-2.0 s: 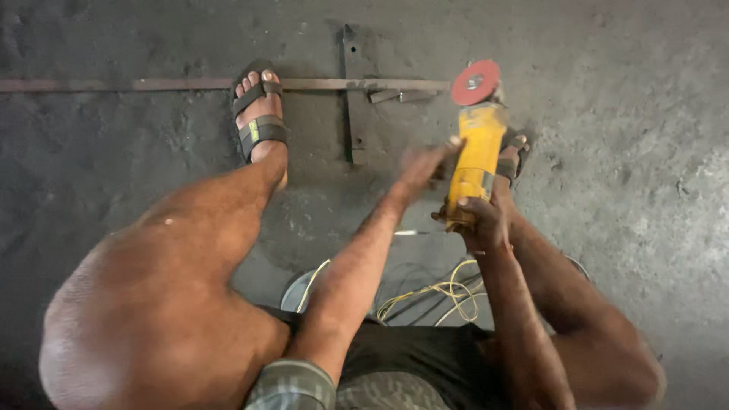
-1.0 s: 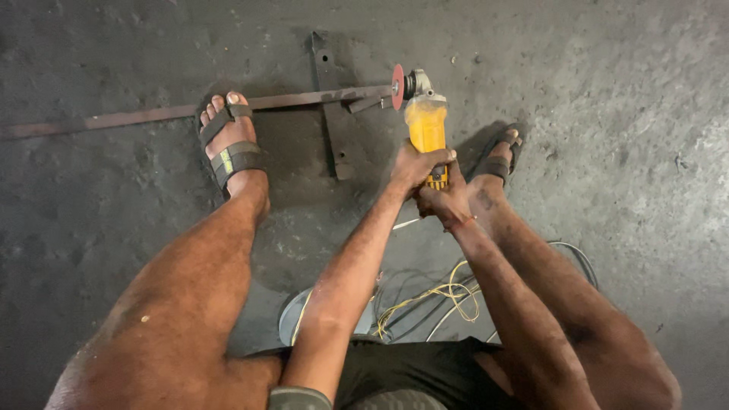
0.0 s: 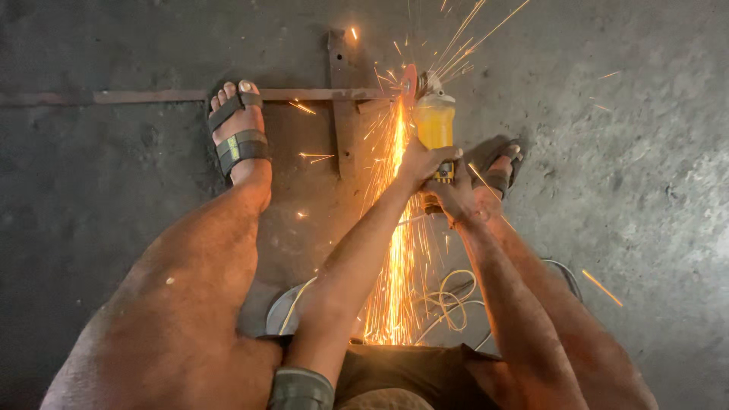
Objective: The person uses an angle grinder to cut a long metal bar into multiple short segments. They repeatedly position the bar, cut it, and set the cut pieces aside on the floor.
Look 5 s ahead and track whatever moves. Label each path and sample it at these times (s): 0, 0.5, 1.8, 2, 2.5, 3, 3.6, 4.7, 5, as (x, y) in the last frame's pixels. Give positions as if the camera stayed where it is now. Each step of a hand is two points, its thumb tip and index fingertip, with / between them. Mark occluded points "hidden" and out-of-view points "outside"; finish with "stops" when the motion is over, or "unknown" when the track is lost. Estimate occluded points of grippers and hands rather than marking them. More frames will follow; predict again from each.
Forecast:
yellow angle grinder with red disc: (435, 128) (435, 135) (439, 130) (440, 123) (441, 119) (441, 127) (451, 142) (407, 122) (407, 118)
left hand: (460, 150)/(452, 150) (463, 157)/(455, 148) (472, 144)/(452, 124) (470, 142)/(453, 141) (475, 135)/(466, 137) (476, 140)/(465, 140) (477, 173)/(460, 161) (428, 140)/(425, 138) (432, 136)/(432, 137)
right hand: (424, 183)/(436, 156) (428, 193)/(443, 159) (440, 185)/(447, 156) (440, 176)/(446, 149) (444, 169)/(452, 144) (444, 178)/(453, 151) (445, 205)/(453, 179) (414, 178)/(420, 155) (410, 176)/(419, 143)

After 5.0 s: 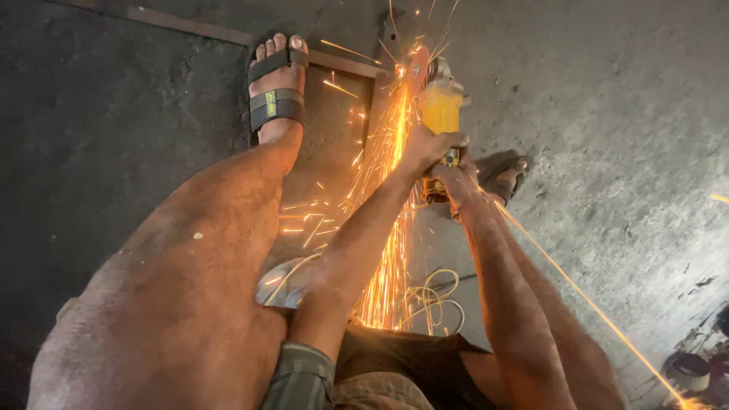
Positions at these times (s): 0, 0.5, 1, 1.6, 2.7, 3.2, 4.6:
yellow angle grinder with red disc: (441, 114) (436, 127) (438, 109) (436, 128) (437, 125) (435, 128) (527, 205)
long rusty metal bar: (230, 35) (230, 35) (230, 35) (230, 35) (230, 35) (230, 35) (215, 13)
left hand: (464, 137)/(460, 137) (461, 151)/(455, 142) (463, 136)/(456, 137) (463, 151)/(454, 148) (466, 149)/(455, 146) (471, 157)/(463, 145) (432, 69)/(439, 37)
right hand: (430, 170)/(443, 142) (429, 182)/(440, 156) (428, 165)/(432, 154) (429, 184)/(443, 160) (428, 175)/(432, 166) (428, 171)/(441, 147) (510, 273)/(492, 236)

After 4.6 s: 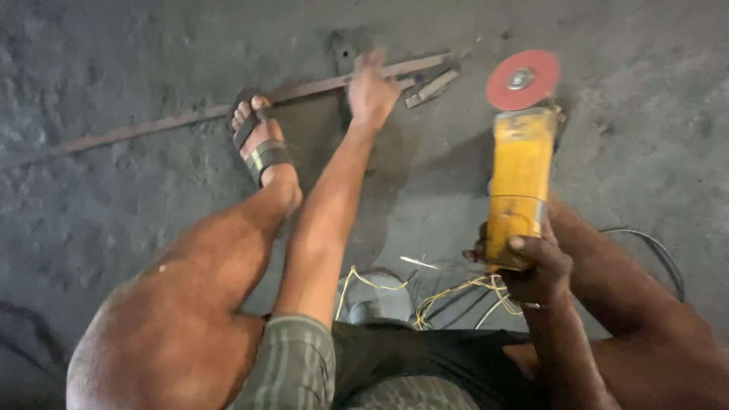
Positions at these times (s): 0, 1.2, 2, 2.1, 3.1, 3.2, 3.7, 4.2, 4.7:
yellow angle grinder with red disc: (522, 162) (473, 118) (469, 95) (468, 93) (472, 94) (472, 96) (467, 93) (469, 79) (474, 95)
long rusty metal bar: (207, 114) (231, 112) stops
left hand: (392, 67)/(384, 36) (502, 136)/(493, 135) (495, 112)/(487, 114) (496, 109)/(489, 111) (499, 103)/(491, 102) (500, 105)/(494, 104) (502, 99)/(498, 97) (499, 84)/(498, 89) (502, 100)/(498, 99)
right hand: (523, 242)/(501, 206) (470, 180)/(486, 145) (473, 159)/(479, 129) (471, 157)/(479, 124) (480, 156)/(485, 120) (480, 158)/(487, 120) (472, 152)/(479, 114) (477, 132)/(482, 102) (483, 153)/(484, 124)

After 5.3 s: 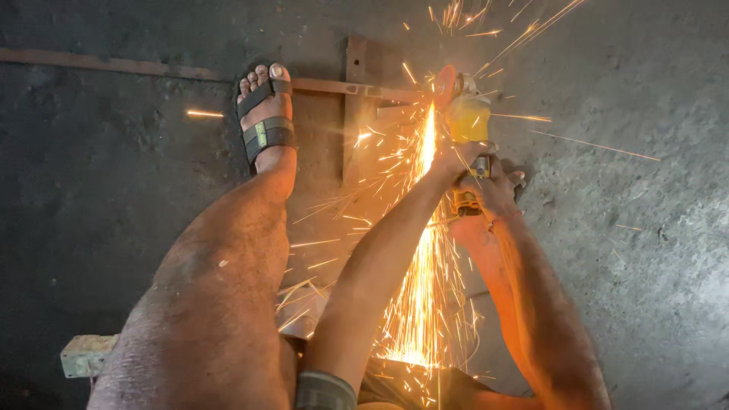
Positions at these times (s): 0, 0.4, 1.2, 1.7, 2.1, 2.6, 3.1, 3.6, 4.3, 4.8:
yellow angle grinder with red disc: (468, 126) (467, 141) (460, 125) (460, 115) (459, 149) (456, 152) (420, 150) (427, 139) (431, 127) (432, 137)
left hand: (497, 140)/(495, 143) (500, 154)/(496, 142) (492, 152)/(489, 133) (495, 133)/(492, 139) (490, 163)/(483, 150) (481, 176)/(467, 165) (438, 178)/(435, 173) (446, 162)/(439, 156) (453, 150)/(450, 151) (456, 159)/(451, 158)
right hand: (463, 186)/(480, 156) (460, 196)/(469, 169) (450, 143)/(457, 124) (443, 143)/(452, 125) (454, 186)/(464, 165) (441, 207)/(459, 180) (402, 210)/(431, 178) (413, 198)/(429, 167) (416, 186)/(431, 163) (419, 195)/(434, 168)

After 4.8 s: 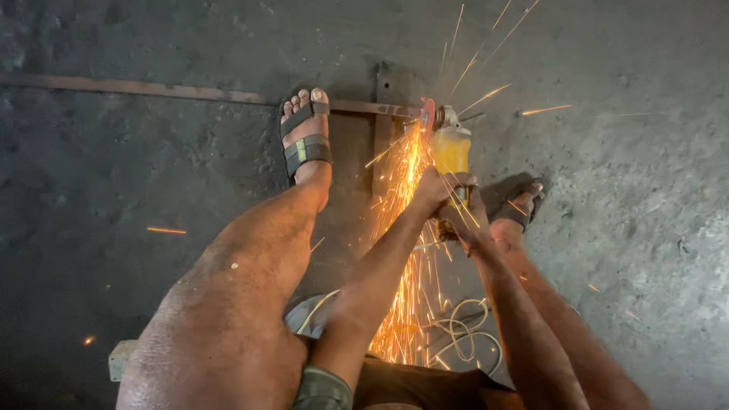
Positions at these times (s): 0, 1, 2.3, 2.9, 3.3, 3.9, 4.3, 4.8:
yellow angle grinder with red disc: (451, 155) (456, 137) (457, 145) (512, 168) (610, 230) (565, 231) (541, 221) (495, 192)
long rusty metal bar: (222, 96) (222, 96) (222, 96) (222, 96) (222, 96) (232, 104) (264, 99) (268, 100)
left hand: (476, 175)/(470, 174) (481, 155)/(476, 158) (483, 161)/(477, 164) (535, 200)/(500, 175) (442, 152)/(440, 137) (398, 124)/(399, 114) (437, 115)/(434, 96) (521, 215)/(508, 203)
right hand: (439, 209)/(453, 183) (450, 187)/(460, 161) (455, 189)/(459, 173) (522, 212)/(485, 207) (577, 313)/(542, 277) (551, 311)/(518, 271) (523, 288)/(502, 259) (481, 248)/(498, 220)

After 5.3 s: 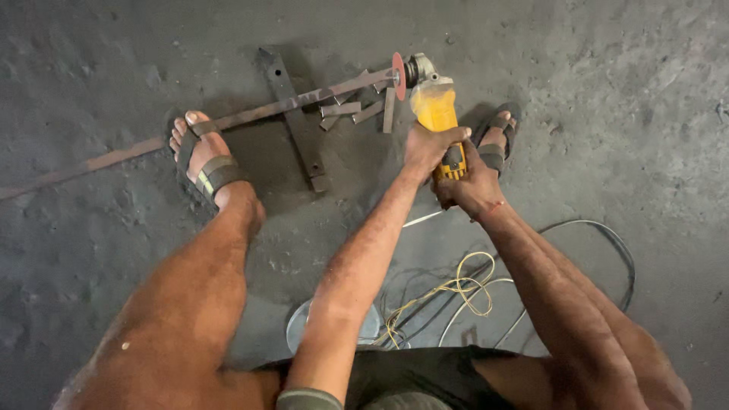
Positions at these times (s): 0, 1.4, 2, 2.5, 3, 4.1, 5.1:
yellow angle grinder with red disc: (435, 113) (437, 99) (439, 101) (437, 84) (440, 103) (443, 101) (440, 91)
left hand: (467, 128)/(451, 126) (469, 108)/(457, 106) (472, 106)/(468, 99) (468, 90)/(455, 75) (469, 106)/(450, 78) (474, 103)/(463, 89) (470, 94)/(458, 90)
right hand: (438, 181)/(455, 139) (448, 166)/(450, 126) (453, 165)/(460, 126) (453, 152)/(458, 115) (457, 166)/(461, 134) (460, 159)/(469, 124) (453, 154)/(459, 120)

